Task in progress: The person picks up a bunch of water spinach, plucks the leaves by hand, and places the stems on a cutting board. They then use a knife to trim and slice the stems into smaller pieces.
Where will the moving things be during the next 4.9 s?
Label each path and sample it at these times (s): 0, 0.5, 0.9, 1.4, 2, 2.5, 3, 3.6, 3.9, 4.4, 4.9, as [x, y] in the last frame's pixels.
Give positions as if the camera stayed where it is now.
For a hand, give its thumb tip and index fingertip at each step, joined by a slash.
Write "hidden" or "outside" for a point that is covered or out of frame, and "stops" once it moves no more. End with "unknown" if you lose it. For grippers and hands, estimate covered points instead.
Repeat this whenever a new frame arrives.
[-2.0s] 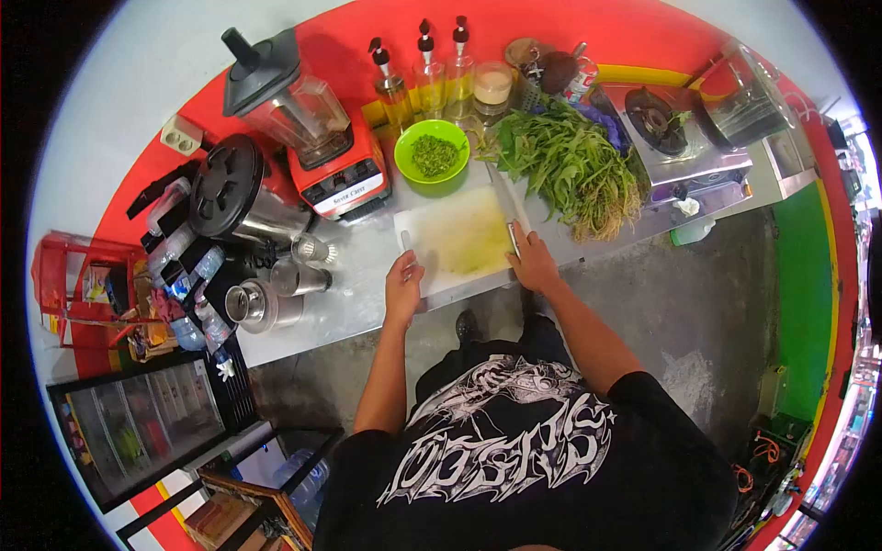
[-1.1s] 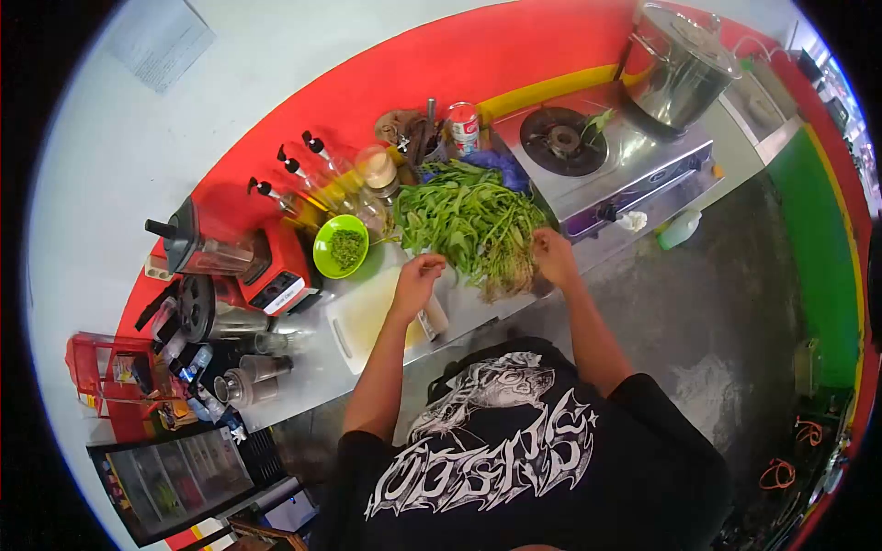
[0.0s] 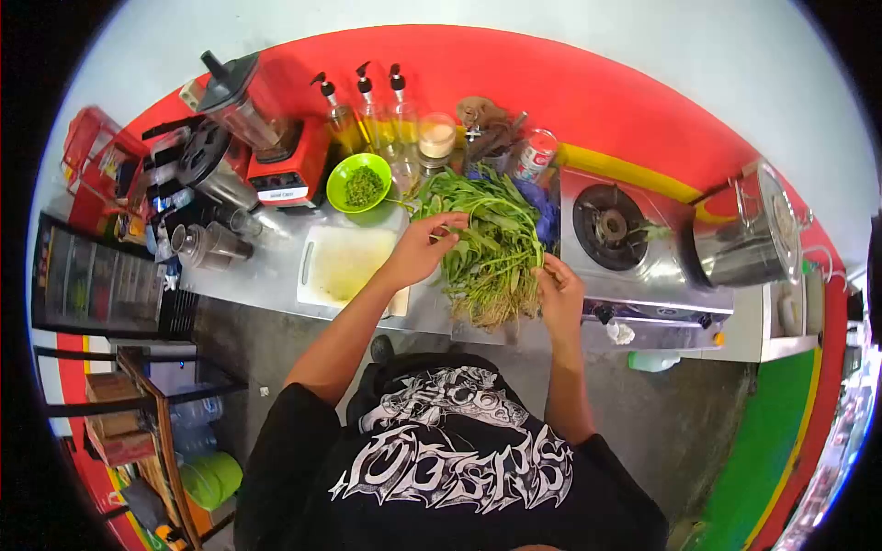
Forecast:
large kitchen knife: [393, 278] [393, 278] [393, 278] [393, 278] [394, 262] [399, 224] [315, 231] [311, 235] [307, 241] [313, 204] [332, 181]
water spinach stalk: [515, 218] [415, 187] [320, 244] [308, 255] [291, 265] [298, 256] [315, 251] [308, 257] [304, 262] [320, 247] [337, 227]
left hand: [457, 236]/[466, 214] [359, 227]/[358, 206] [290, 251]/[276, 221] [304, 261]/[308, 251] [292, 264]/[296, 254] [300, 256]/[307, 250] [313, 240]/[322, 237] [305, 248]/[316, 247] [305, 254]/[314, 254] [319, 232]/[328, 233] [340, 209]/[344, 214]
right hand: [538, 267]/[542, 253] [468, 254]/[471, 235] [373, 257]/[371, 241] [326, 253]/[320, 236] [380, 276]/[401, 274] [400, 257]/[406, 256] [330, 262]/[338, 231] [313, 265]/[320, 239] [306, 265]/[313, 245] [318, 236]/[331, 221] [340, 208]/[353, 196]

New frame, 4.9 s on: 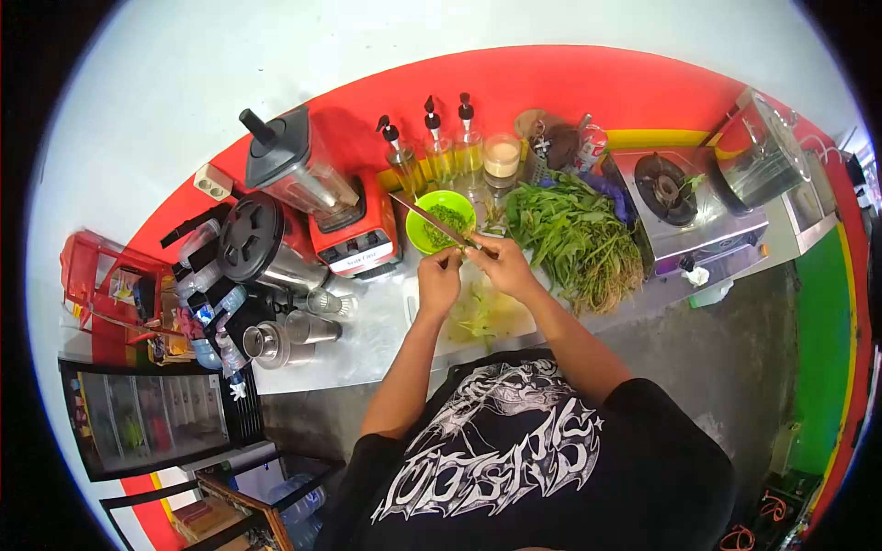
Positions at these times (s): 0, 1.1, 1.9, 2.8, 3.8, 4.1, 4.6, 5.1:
large kitchen knife: [441, 225] [482, 198] [529, 227] [515, 304] [466, 315] [459, 316] [452, 337] [407, 323]
water spinach stalk: [463, 269] [454, 288] [435, 316] [415, 312] [368, 329] [362, 332] [368, 323] [387, 328]
left hand: [459, 250]/[462, 254] [444, 273]/[441, 267] [388, 285]/[390, 282] [431, 335]/[427, 327] [368, 344]/[367, 341] [364, 347]/[362, 341] [373, 339]/[371, 333] [387, 339]/[391, 333]
right hand: [467, 248]/[468, 234] [493, 215]/[494, 214] [541, 245]/[536, 248] [521, 330]/[519, 328] [474, 333]/[480, 325] [471, 340]/[473, 333] [461, 353]/[465, 344] [426, 342]/[418, 320]

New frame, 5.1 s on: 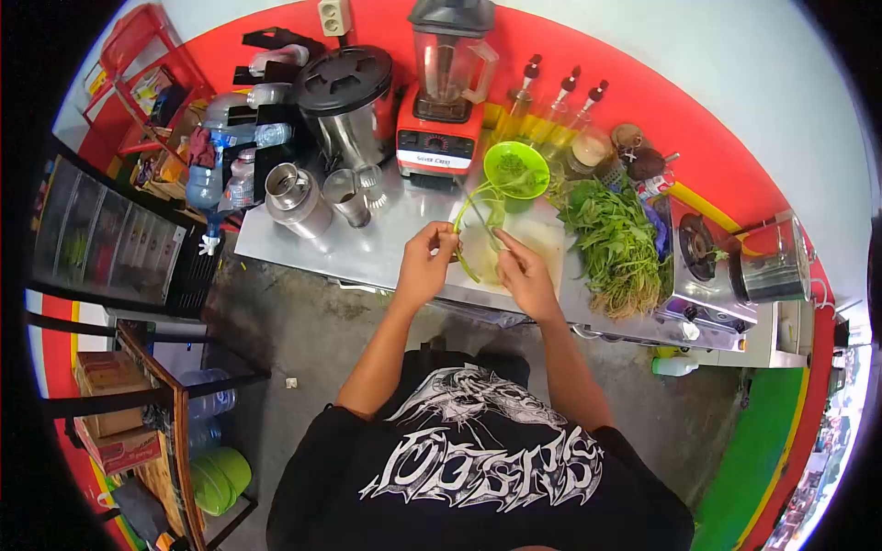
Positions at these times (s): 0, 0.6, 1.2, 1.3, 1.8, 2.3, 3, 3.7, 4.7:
large kitchen knife: [484, 226] [478, 200] [456, 202] [486, 195] [486, 236] [506, 231] [487, 229] [489, 233] [492, 241]
water spinach stalk: [459, 222] [487, 235] [457, 235] [449, 232] [407, 222] [453, 223] [477, 244] [485, 256] [424, 233]
left hand: [454, 232]/[457, 230] [482, 242]/[483, 245] [448, 245]/[451, 245] [436, 249]/[439, 249] [401, 236]/[404, 235] [439, 228]/[446, 231] [465, 249]/[469, 241] [472, 259]/[480, 249] [413, 241]/[416, 238]
right hand: [500, 250]/[494, 229] [495, 244]/[502, 213] [470, 245]/[476, 221] [488, 234]/[495, 212] [491, 236]/[486, 244] [514, 247]/[505, 254] [509, 262]/[511, 233] [509, 271]/[507, 242] [502, 248]/[495, 259]

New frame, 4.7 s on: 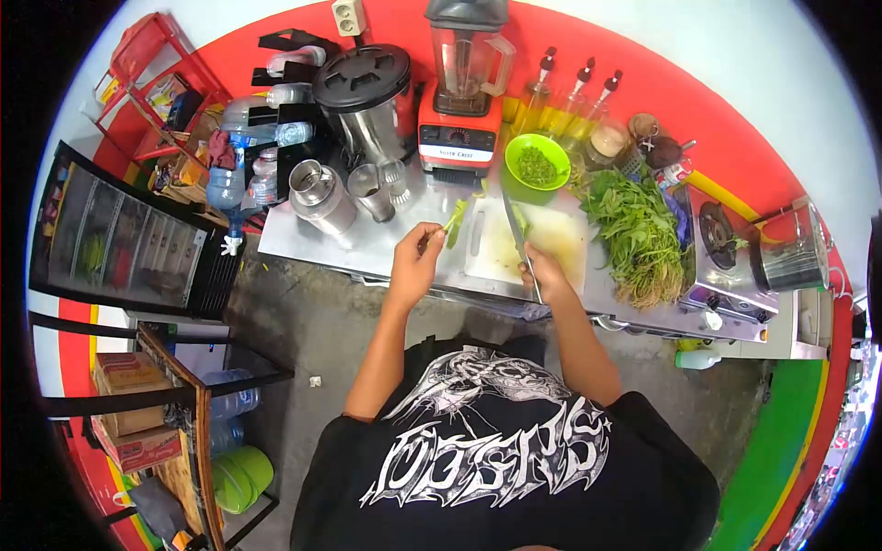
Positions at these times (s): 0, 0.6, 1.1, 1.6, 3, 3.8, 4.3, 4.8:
large kitchen knife: [517, 231] [541, 242] [550, 237] [543, 225] [535, 197] [525, 221] [526, 224] [512, 221]
water spinach stalk: [451, 223] [493, 222] [531, 246] [529, 243] [450, 242] [464, 235] [501, 233] [505, 257]
left hand: [440, 231]/[442, 229] [487, 231]/[492, 232] [519, 251]/[526, 242] [513, 249]/[520, 240] [449, 242]/[451, 236] [456, 239]/[458, 234] [497, 234]/[500, 231] [507, 235]/[513, 235]
right hand: [527, 239]/[521, 250] [559, 252]/[539, 254] [565, 259]/[555, 236] [560, 252]/[557, 227] [545, 231]/[537, 227] [538, 232]/[529, 247] [541, 244]/[527, 232] [528, 257]/[535, 222]

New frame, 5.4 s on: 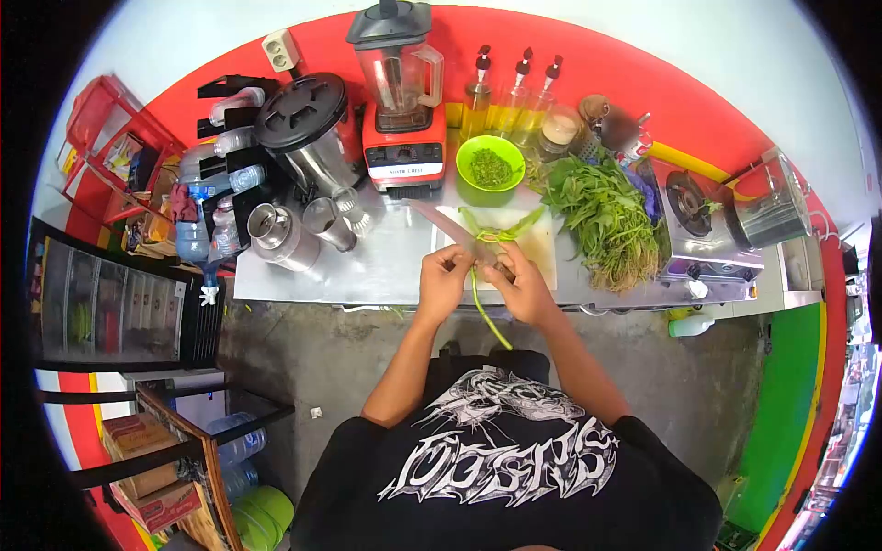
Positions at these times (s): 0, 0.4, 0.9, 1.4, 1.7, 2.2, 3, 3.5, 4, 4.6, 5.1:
large kitchen knife: [459, 236] [460, 233] [449, 228] [499, 230] [470, 245] [476, 234] [503, 219] [490, 215] [472, 234] [519, 251] [470, 242]
water spinach stalk: [474, 277] [469, 282] [468, 263] [433, 284] [419, 293] [422, 283] [476, 275] [469, 279] [432, 288] [426, 278] [414, 269]
left hand: [472, 253]/[475, 261] [476, 254]/[476, 262] [469, 254]/[470, 257] [428, 256]/[430, 255] [415, 264]/[417, 263] [422, 260]/[422, 257] [477, 261]/[477, 256] [474, 261]/[474, 261] [431, 263]/[432, 263] [419, 253]/[419, 254] [401, 252]/[402, 251]
right hand: [488, 267]/[491, 241] [492, 264]/[490, 235] [487, 262]/[482, 232] [504, 235]/[502, 228] [478, 239]/[477, 251] [497, 243]/[477, 246] [515, 239]/[497, 247] [505, 244]/[507, 225] [480, 230]/[477, 251] [512, 267]/[521, 255] [471, 265]/[475, 254]

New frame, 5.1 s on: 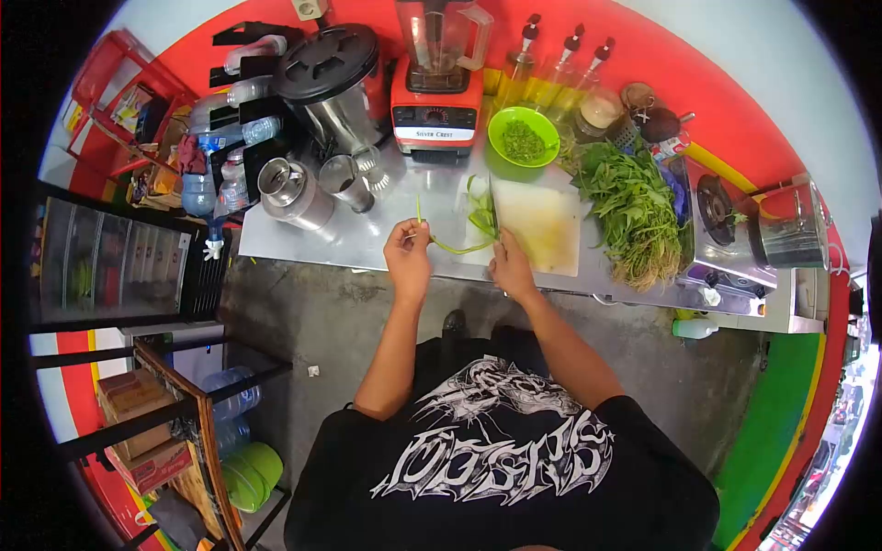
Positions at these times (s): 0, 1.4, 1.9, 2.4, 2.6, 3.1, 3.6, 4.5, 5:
large kitchen knife: [495, 216] [546, 240] [544, 234] [553, 205] [513, 240] [499, 262] [500, 264] [498, 257] [494, 264]
water spinach stalk: [436, 241] [511, 245] [512, 235] [504, 164] [514, 196] [521, 201] [520, 205] [523, 209] [527, 217]
left hand: [424, 221]/[425, 220] [515, 240]/[511, 240] [512, 225]/[515, 222] [502, 127]/[519, 137] [516, 146]/[531, 156] [523, 166]/[536, 174] [522, 171]/[533, 179] [517, 170]/[541, 188] [524, 171]/[532, 204]
right hand: [494, 241]/[498, 229] [544, 266]/[550, 273] [545, 263]/[549, 263] [564, 249]/[559, 245] [551, 270]/[554, 239] [541, 290]/[549, 253] stops

